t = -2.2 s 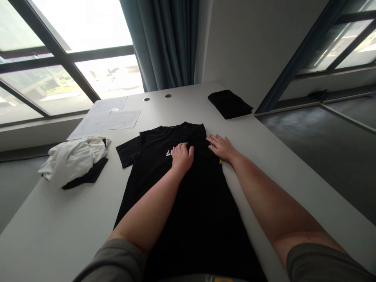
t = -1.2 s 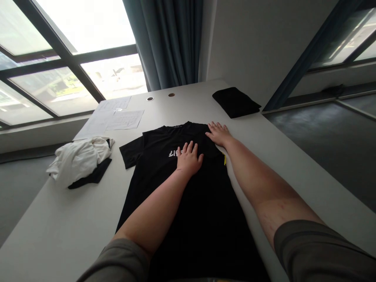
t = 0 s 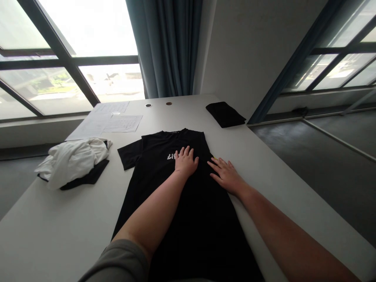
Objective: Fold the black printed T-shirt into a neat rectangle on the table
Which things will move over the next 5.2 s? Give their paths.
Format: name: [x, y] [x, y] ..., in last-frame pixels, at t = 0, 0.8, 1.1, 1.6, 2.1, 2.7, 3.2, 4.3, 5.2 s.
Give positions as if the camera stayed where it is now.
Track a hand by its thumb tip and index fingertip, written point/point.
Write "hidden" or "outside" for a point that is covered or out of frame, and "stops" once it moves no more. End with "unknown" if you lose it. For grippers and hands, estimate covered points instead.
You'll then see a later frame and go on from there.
black printed T-shirt: [187, 200] [187, 199] [187, 200] [186, 199] [187, 199] [186, 198] [183, 193] [183, 191] [182, 195]
left hand: [198, 157]/[194, 149] [197, 156]/[194, 148] [196, 155]/[194, 146] [201, 156]/[199, 151] [207, 163]/[209, 163] [194, 148]/[189, 138] [162, 138]/[160, 134] [161, 135]/[160, 132] [157, 205]/[161, 188]
right hand: [212, 173]/[207, 162] [212, 173]/[208, 161] [213, 169]/[207, 158] [219, 176]/[215, 174] [214, 170]/[209, 158] [216, 168]/[212, 161] [217, 166]/[215, 165] [217, 157]/[215, 158] [219, 177]/[214, 166]

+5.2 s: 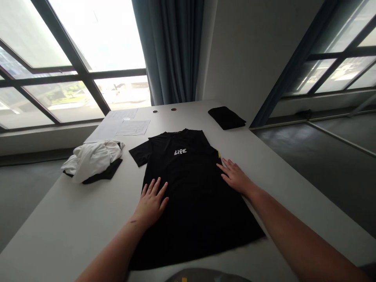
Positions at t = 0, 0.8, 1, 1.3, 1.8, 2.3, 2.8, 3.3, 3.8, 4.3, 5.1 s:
black printed T-shirt: [188, 190] [188, 192] [189, 192] [188, 193] [188, 193] [187, 194] [185, 193] [184, 194] [187, 196] stops
left hand: [166, 198]/[169, 183] [148, 182]/[147, 184] [149, 182]/[149, 177] [154, 190]/[155, 183] [149, 194]/[148, 184] [165, 177]/[162, 165] [168, 179]/[166, 168] [173, 180]/[172, 169] [177, 207]/[185, 194] [172, 237]/[181, 214] [142, 167]/[138, 159]
right hand: [223, 174]/[218, 165] [239, 188]/[241, 190] [235, 194]/[237, 192] [238, 207]/[238, 205] [245, 212]/[241, 208] [211, 188]/[211, 179] [199, 175]/[201, 164] [201, 178]/[200, 166] [207, 202]/[200, 187] [215, 210]/[208, 194] [177, 188]/[174, 174]

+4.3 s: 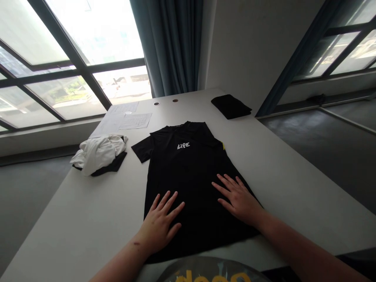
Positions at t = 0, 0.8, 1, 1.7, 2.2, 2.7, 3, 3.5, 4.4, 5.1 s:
left hand: [178, 223]/[186, 203] [146, 159]/[142, 152] [144, 152]/[140, 148] [141, 150]/[134, 141] [139, 155]/[133, 146] [140, 152]/[139, 146] [142, 152]/[139, 146] [142, 151]/[138, 142] [151, 158]/[151, 152] [148, 159]/[150, 155]
right hand: [219, 198]/[212, 183] [181, 178]/[178, 165] [162, 163]/[161, 152] [163, 147]/[165, 139] [162, 149]/[161, 141] [160, 150]/[160, 141] [157, 146]/[158, 138] [157, 142]/[157, 138] [163, 140]/[164, 139] [167, 138]/[166, 137]

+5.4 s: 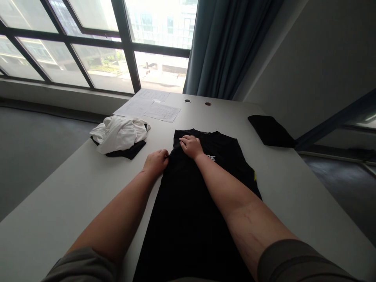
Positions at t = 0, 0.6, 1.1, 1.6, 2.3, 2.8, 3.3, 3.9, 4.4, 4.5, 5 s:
black printed T-shirt: [197, 201] [197, 197] [197, 197] [196, 197] [197, 197] [195, 198] [195, 193] stops
left hand: [167, 159]/[168, 157] [165, 157]/[169, 155] [165, 154]/[168, 153] [165, 155]/[167, 151] [163, 154]/[165, 150] [174, 159]/[175, 150] [173, 158]/[171, 148] [183, 166]/[181, 154] [183, 157]/[176, 146] [182, 146]/[174, 138] [184, 135]/[177, 128]
right hand: [181, 142]/[180, 140] [175, 136]/[175, 130] [173, 137]/[175, 130] [173, 138]/[173, 131] [172, 137]/[174, 130] [173, 136]/[174, 131] [178, 159]/[177, 149] [228, 199]/[222, 183] [230, 206]/[223, 188] stops

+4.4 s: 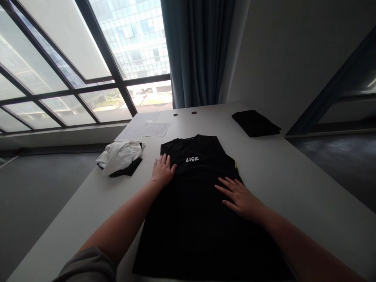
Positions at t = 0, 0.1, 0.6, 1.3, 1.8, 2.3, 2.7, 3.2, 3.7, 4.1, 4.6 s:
left hand: [175, 165]/[168, 156] [173, 155]/[166, 150] [175, 146]/[169, 141] [195, 145]/[193, 139] [193, 144]/[192, 138] [196, 143]/[193, 138] [196, 144]/[195, 139] [195, 143]/[193, 138] [189, 142]/[188, 140] [194, 156]/[193, 148] [160, 184]/[160, 173]

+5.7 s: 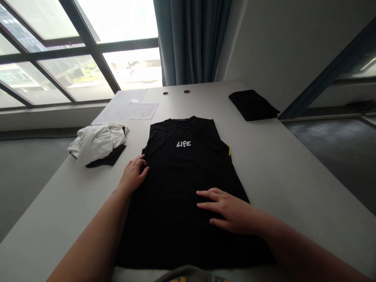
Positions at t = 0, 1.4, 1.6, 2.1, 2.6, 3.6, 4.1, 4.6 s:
left hand: [147, 168]/[147, 166] [157, 204]/[162, 187] [159, 189]/[159, 175] [166, 131]/[158, 127] [162, 129]/[158, 124] [143, 153]/[144, 153] [144, 154]/[147, 146] [150, 153]/[155, 148]
right hand: [212, 223]/[196, 207] [230, 243]/[200, 235] [228, 234]/[199, 227] [226, 229]/[199, 224] [225, 230]/[199, 222] [169, 136]/[170, 138] [168, 130]/[169, 131] [168, 128]/[168, 127]

